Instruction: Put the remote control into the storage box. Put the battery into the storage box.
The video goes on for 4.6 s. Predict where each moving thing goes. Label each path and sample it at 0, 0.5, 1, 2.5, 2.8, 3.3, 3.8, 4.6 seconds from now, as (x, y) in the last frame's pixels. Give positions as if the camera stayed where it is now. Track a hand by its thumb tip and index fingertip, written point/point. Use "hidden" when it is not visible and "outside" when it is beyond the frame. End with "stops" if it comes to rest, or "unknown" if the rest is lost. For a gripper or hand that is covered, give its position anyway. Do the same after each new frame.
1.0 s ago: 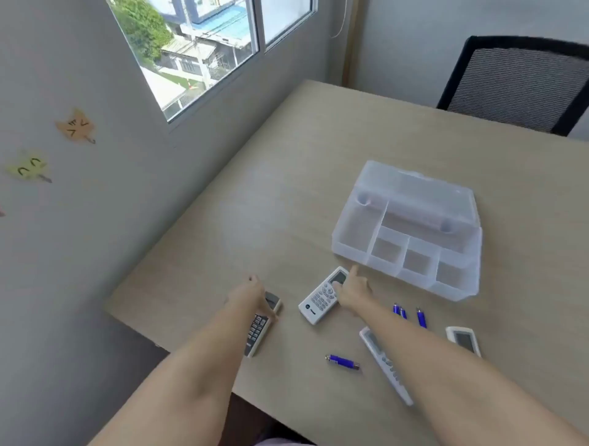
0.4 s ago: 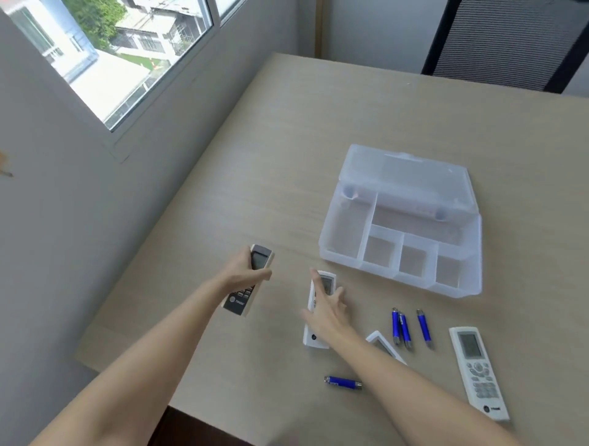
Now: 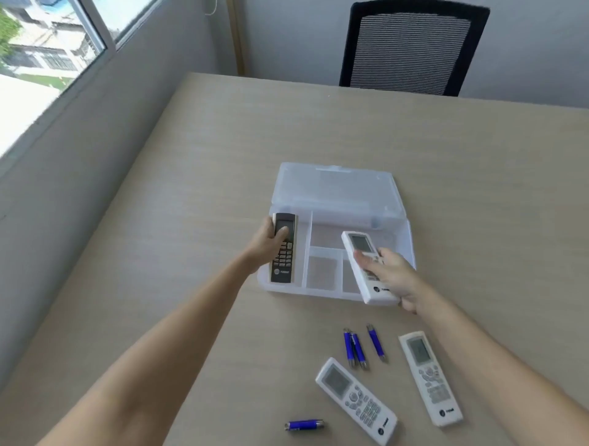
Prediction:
dark-faced remote control: (283, 247) (296, 261) (297, 260) hidden (300, 261) stops
white remote control: (369, 268) (344, 239) (340, 243) hidden hidden hidden hidden hidden
white remote control: (356, 401) (356, 401) (356, 401) (303, 249) (308, 226) (346, 238) stops
white remote control: (431, 378) (431, 378) (431, 378) (354, 236) (343, 240) hidden hidden hidden
blue battery: (305, 425) (305, 425) (305, 425) (305, 425) (305, 425) (305, 425) (305, 425) (320, 345)
blue battery: (376, 342) (376, 342) (376, 342) (376, 342) (376, 342) (376, 342) (376, 342) (363, 344)
left hand: (283, 230)/(282, 228) (291, 247)/(289, 250) (296, 246)/(292, 232) (303, 274)/(293, 258) (312, 249)/(301, 230) (347, 237)/(342, 232) (344, 270)/(343, 258) (311, 358)/(311, 362)
right hand: (351, 255)/(358, 259) (343, 242)/(338, 231) (347, 233)/(344, 218) (356, 238)/(352, 226) (350, 236)/(344, 231) (409, 270)/(412, 255) (427, 290)/(423, 288) (370, 355)/(373, 349)

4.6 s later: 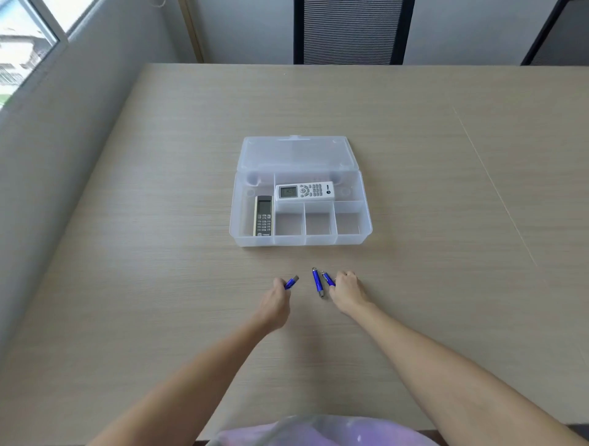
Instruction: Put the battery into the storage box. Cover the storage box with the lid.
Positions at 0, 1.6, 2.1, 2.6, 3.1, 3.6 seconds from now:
blue battery: (291, 282) (344, 207) (349, 226) (357, 229) (357, 229) hidden
blue battery: (329, 280) hidden hidden (350, 224) (350, 224) hidden
clear plastic storage box lid: (297, 154) (297, 154) (297, 154) (298, 150) (301, 120) (300, 197)
left hand: (284, 292)/(284, 296) (349, 217)/(353, 218) (344, 215)/(346, 214) (279, 240)/(245, 195) (283, 238)/(237, 194) (249, 216)/(206, 210)
right hand: (336, 286)/(339, 283) (373, 230)/(369, 226) (366, 230)/(357, 226) (346, 168)/(356, 163) (345, 141)/(351, 139) (359, 169)/(342, 183)

